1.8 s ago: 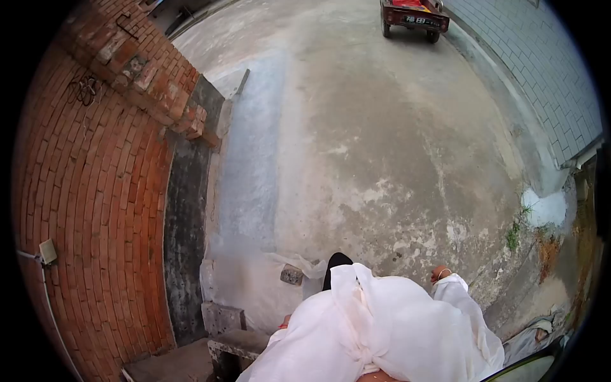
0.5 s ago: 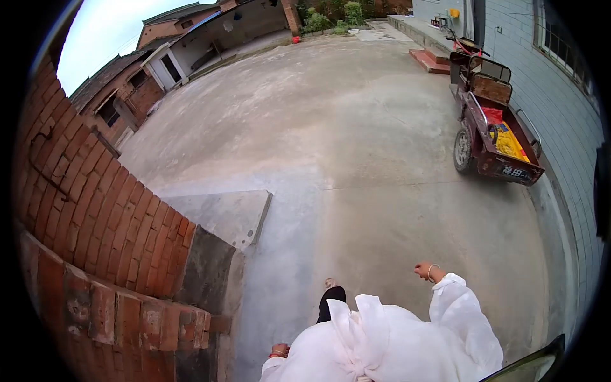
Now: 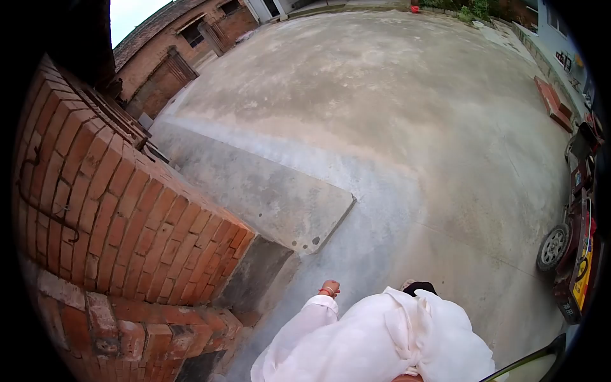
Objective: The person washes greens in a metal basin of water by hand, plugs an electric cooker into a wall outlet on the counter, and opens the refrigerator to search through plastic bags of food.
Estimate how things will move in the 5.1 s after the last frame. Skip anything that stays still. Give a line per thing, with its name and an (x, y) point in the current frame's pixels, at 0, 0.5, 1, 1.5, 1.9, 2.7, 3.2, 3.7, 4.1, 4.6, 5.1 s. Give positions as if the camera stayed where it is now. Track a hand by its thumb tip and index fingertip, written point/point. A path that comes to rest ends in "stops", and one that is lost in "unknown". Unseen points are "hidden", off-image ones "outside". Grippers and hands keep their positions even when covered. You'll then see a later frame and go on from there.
left hand: (340, 285)/(340, 285) (385, 182)/(385, 184) (419, 103)/(419, 105) (453, 70)/(452, 73) (469, 60)/(468, 61) (490, 40)/(489, 42) (494, 40)/(493, 41) (510, 38)/(510, 39) (509, 37)/(509, 38) (516, 34)/(515, 35) (516, 33)/(516, 33)
right hand: (461, 322)/(455, 324) (481, 199)/(480, 201) (495, 140)/(495, 145) (496, 117)/(497, 121) (513, 76)/(513, 79) (519, 67)/(520, 69) (529, 58)/(529, 60) (533, 58)/(533, 60) (533, 48)/(533, 50) (534, 48)/(534, 50) (533, 40)/(533, 41)

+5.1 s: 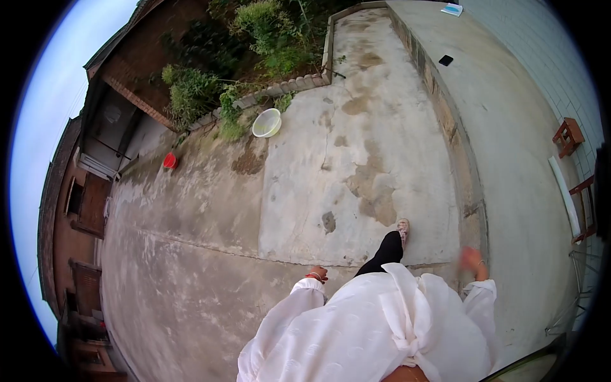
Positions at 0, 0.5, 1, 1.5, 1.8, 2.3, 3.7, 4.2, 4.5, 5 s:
black smartphone: (446, 60) (446, 60) (446, 60) (446, 60) (445, 60) (447, 59) hidden (257, 92) (208, 141) (162, 226)
left hand: (328, 270)/(328, 272) (377, 145)/(375, 149) (389, 116)/(385, 120) (374, 77)/(373, 81) (368, 72)/(365, 77) (387, 61)/(382, 68) unknown
right hand: (464, 253)/(462, 252) (485, 178)/(483, 181) (467, 79)/(466, 80) (445, 65)/(452, 70) (439, 56)/(451, 63) (435, 55)/(444, 61) unknown

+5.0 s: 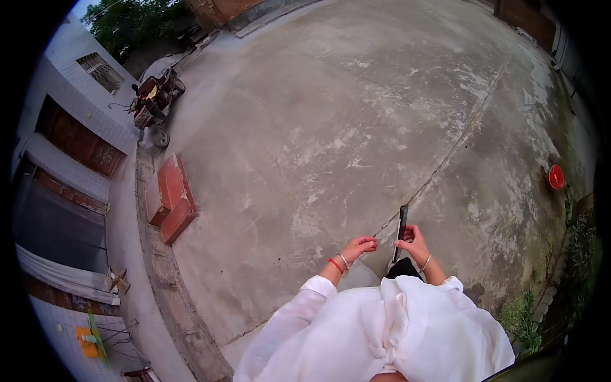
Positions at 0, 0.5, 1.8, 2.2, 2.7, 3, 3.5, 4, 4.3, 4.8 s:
black smartphone: (401, 232) (372, 87) (315, 6) (317, 1) outside outside outside outside stops
left hand: (370, 240)/(374, 239) (307, 179)/(306, 180) (285, 51)/(284, 53) (287, 26)/(286, 27) (289, 17)/(288, 19) (287, 16)/(286, 17) outside outside outside outside
right hand: (396, 241)/(403, 227) (369, 84)/(371, 85) (314, 4)/(315, 6) outside/(316, 0) outside outside outside outside stops

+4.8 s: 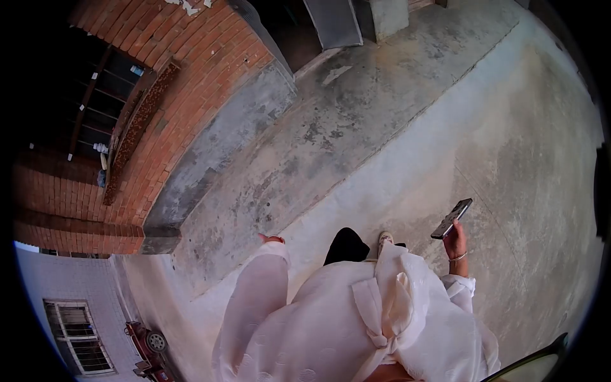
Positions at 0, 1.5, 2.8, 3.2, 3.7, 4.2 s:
black smartphone: (452, 219) outside (191, 19) (169, 39) (157, 52) (147, 62)
left hand: (292, 236)/(286, 233) outside (182, 28)/(183, 29) (166, 40)/(167, 41) (158, 51)/(158, 51) (148, 61)/(148, 62)
right hand: (456, 221)/(450, 216) outside (190, 19)/(192, 19) (168, 39)/(170, 39) (156, 52)/(159, 52) (147, 61)/(148, 61)

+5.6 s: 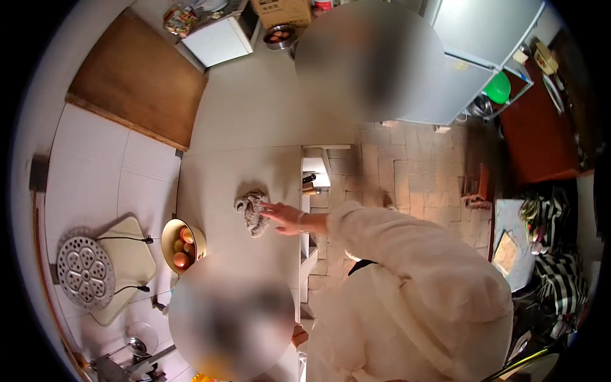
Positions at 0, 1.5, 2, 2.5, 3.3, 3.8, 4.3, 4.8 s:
black electric griddle cooker: hidden hidden hidden hidden (364, 127) (359, 121) (387, 117) (444, 141)
black power cord with plug: hidden hidden hidden hidden hidden hidden (365, 111) (416, 148)
left hand: (266, 303)/(266, 301) (345, 121)/(331, 121) (347, 126)/(331, 123) (344, 126)/(333, 117) (363, 165)/(362, 168) (341, 138)/(339, 138) (388, 136)/(386, 140) (443, 173)/(435, 173)
right hand: (279, 229)/(264, 212) (344, 148)/(342, 148) (328, 118)/(325, 117) (322, 115)/(320, 115) (357, 110)/(353, 110) (373, 102)/(367, 101) (430, 104)/(424, 104) (496, 143)/(488, 141)

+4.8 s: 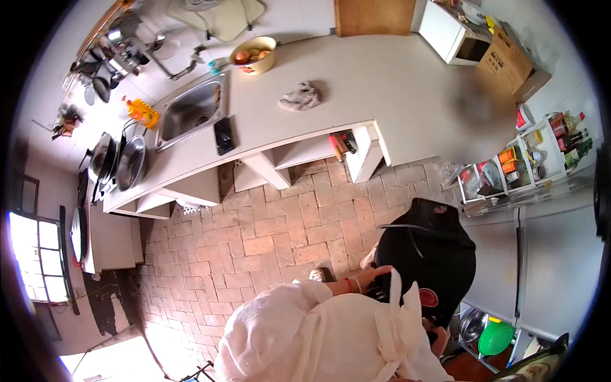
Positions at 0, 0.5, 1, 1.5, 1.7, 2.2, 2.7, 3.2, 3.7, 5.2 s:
black electric griddle cooker: (426, 263) (380, 203) (364, 100) (360, 80) (356, 78) (343, 69) stops
gray dishcloth: (300, 97) (300, 97) (300, 97) (298, 92) (305, 94) (258, 90) (251, 89) stops
black power cord with plug: (409, 227) (340, 153) (339, 63) (344, 60) (340, 61) (332, 50) (287, 12) (221, 0) outside outside
left hand: (390, 266)/(388, 262) (318, 213)/(324, 204) (322, 97)/(321, 105) (311, 87)/(305, 76) (294, 97)/(297, 87) (246, 75)/(238, 73) (256, 45)/(264, 38) (197, 13)/(200, 4) outside (224, 72)/(226, 67)
right hand: (439, 326)/(439, 317) (407, 288)/(405, 283) (400, 142)/(398, 146) (391, 117)/(388, 115) (383, 117)/(381, 116) (374, 94)/(371, 95) (303, 2)/(295, 4) outside outside outside

